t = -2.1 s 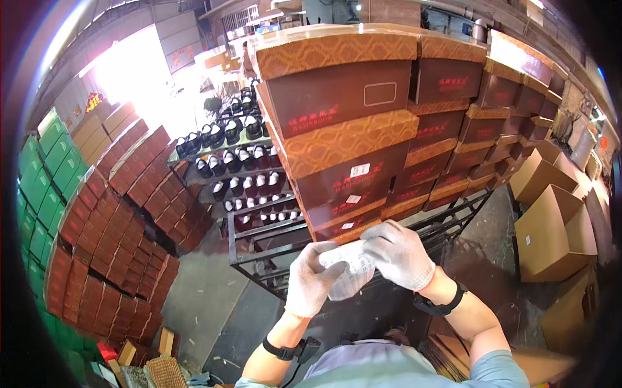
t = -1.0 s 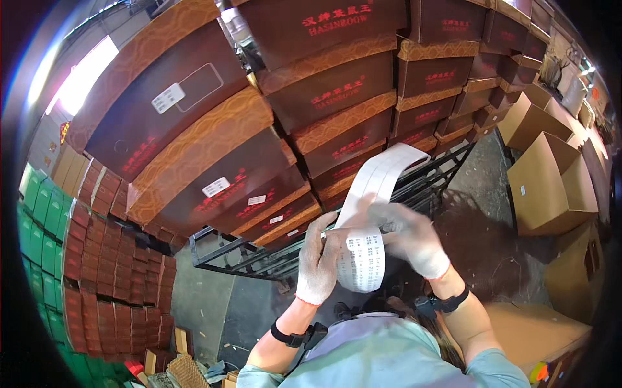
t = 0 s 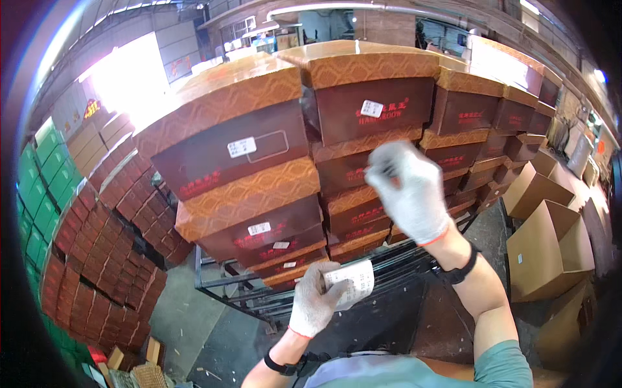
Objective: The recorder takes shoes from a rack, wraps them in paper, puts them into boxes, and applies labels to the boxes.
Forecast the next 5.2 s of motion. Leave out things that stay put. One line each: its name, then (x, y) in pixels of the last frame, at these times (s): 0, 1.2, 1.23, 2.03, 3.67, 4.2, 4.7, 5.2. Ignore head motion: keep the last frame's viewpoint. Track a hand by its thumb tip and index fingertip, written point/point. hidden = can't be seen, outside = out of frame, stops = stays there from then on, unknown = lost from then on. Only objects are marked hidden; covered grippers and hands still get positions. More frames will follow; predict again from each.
white label backing strip: (352, 281) (343, 290) (343, 291) (344, 305) (403, 309) (392, 298) (409, 283) (411, 272)
small white label: hidden (349, 276) (349, 277) (365, 228) stops
small white label: hidden hidden hidden (339, 291) (363, 247) stops
left hand: (349, 282)/(340, 269) (339, 291)/(333, 277) (339, 291)/(333, 278) (341, 302)/(334, 293) (390, 294)/(386, 287) (386, 299)/(379, 290) (407, 274)/(402, 263) (409, 262)/(403, 248)
right hand: (380, 157)/(388, 152) (359, 280)/(359, 273) (359, 278)/(360, 273) (349, 295)/(348, 290) (408, 285)/(406, 282) (423, 216)/(430, 212) (411, 269)/(410, 264) (411, 258)/(411, 252)

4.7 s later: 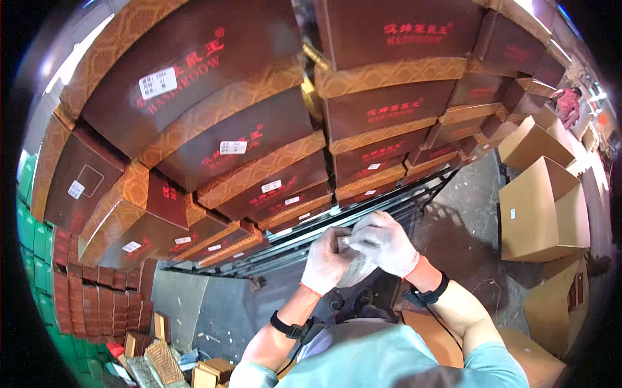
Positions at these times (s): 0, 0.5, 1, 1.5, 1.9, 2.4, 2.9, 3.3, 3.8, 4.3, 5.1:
white label backing strip: (355, 264) (353, 254) (347, 252) (344, 239) (349, 237) (344, 258) (347, 231) (361, 257) (408, 253) (446, 239) (458, 241)
small white label: hidden (341, 230) (388, 143) stops
small white label: hidden hidden hidden (355, 218) (398, 98) (403, 101) stops
small white label: hidden hidden hidden hidden hidden (335, 219) (365, 148) (424, 21) stops
left hand: (355, 250)/(349, 236) (355, 239)/(346, 220) (346, 241)/(339, 222) (341, 230)/(331, 213) (340, 230)/(325, 207) (342, 227)/(333, 209) (338, 219)/(323, 198) (357, 248)/(341, 216) (393, 241)/(386, 212) (437, 231)/(427, 203) (439, 242)/(436, 201)
right hand: (355, 248)/(352, 243) (352, 238)/(350, 232) (368, 228)/(370, 217) (364, 220)/(364, 207) (409, 116)/(421, 119) (351, 229)/(352, 218) (370, 151)/(378, 142) (379, 219)/(390, 217) (432, 231)/(416, 241) (460, 216)/(444, 224) (476, 210)/(465, 219)

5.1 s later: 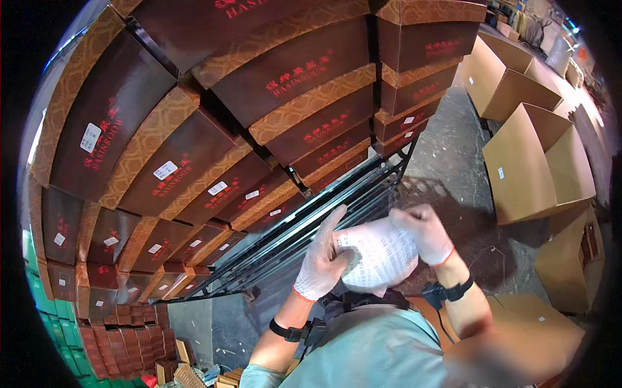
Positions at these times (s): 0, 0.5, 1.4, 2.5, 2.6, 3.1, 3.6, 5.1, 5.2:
white label backing strip: (376, 253) (350, 245) (319, 266) (335, 231) (328, 226) (319, 245) (314, 238) (414, 238) (417, 234)
small white label: hidden (343, 240) (326, 153) stops
small white label: hidden hidden hidden hidden hidden (299, 223) (292, 72) stops
left hand: (351, 257)/(340, 210) (344, 254)/(345, 234) (311, 258)/(307, 244) (327, 235)/(319, 207) (325, 237)/(315, 209) (313, 226)/(305, 211) (307, 237)/(298, 221) (400, 211)/(387, 184) (401, 210)/(388, 184)
right hand: (397, 211)/(388, 222) (361, 245)/(356, 235) (347, 170)/(355, 167) (338, 126)/(351, 123) (338, 154)/(347, 142) (327, 222)/(322, 216) outside (433, 217)/(424, 228) (435, 219)/(427, 230)

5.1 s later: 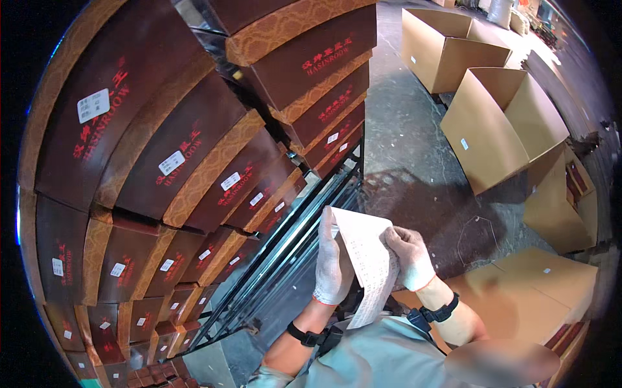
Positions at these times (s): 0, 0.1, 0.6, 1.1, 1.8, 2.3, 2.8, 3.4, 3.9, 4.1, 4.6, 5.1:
white label backing strip: (369, 257) (372, 252) (382, 254) (392, 246) (394, 255) (391, 237) (368, 228) (333, 227) (338, 224) (334, 223) (323, 224) (331, 232)
small white label: hidden hidden hidden hidden hidden (405, 209) (366, 45) hidden hidden hidden hidden hidden
small white label: hidden hidden hidden hidden hidden hidden hidden hidden (315, 200) (307, 198) (295, 56) outside
left hand: (344, 238)/(330, 210) (346, 235)/(331, 208) (358, 238)/(334, 201) (374, 233)/(347, 195) (384, 237)/(361, 189) (372, 248)/(371, 194) (356, 215)/(341, 191) (333, 230)/(320, 208) (326, 212)/(322, 193) (320, 209)/(312, 188) (314, 222)/(305, 200) (320, 234)/(311, 208)
right hand: (385, 231)/(379, 243) (388, 231)/(382, 244) (396, 234)/(389, 246) (406, 231)/(388, 235) (411, 240)/(404, 248) (408, 210)/(391, 202) (360, 206)/(359, 199) outside (344, 197)/(335, 186) (343, 191)/(334, 187) (320, 54)/(331, 46) (353, 51)/(365, 41)

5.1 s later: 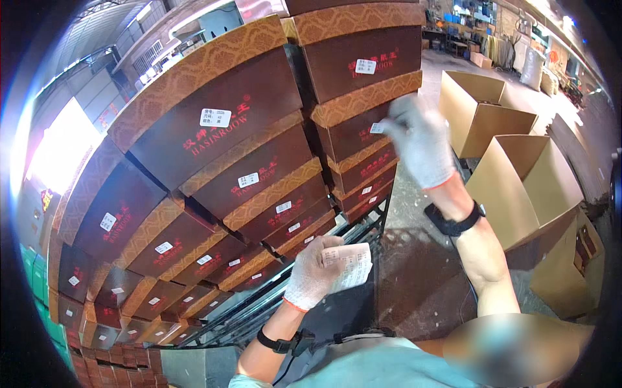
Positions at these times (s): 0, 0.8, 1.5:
white label backing strip: (349, 265) (355, 271) (370, 327)
left hand: (340, 265)/(337, 243) (346, 272)/(338, 252) (361, 332)/(387, 312)
right hand: (392, 127)/(401, 120) (373, 173)/(384, 176) (366, 342)/(377, 331)

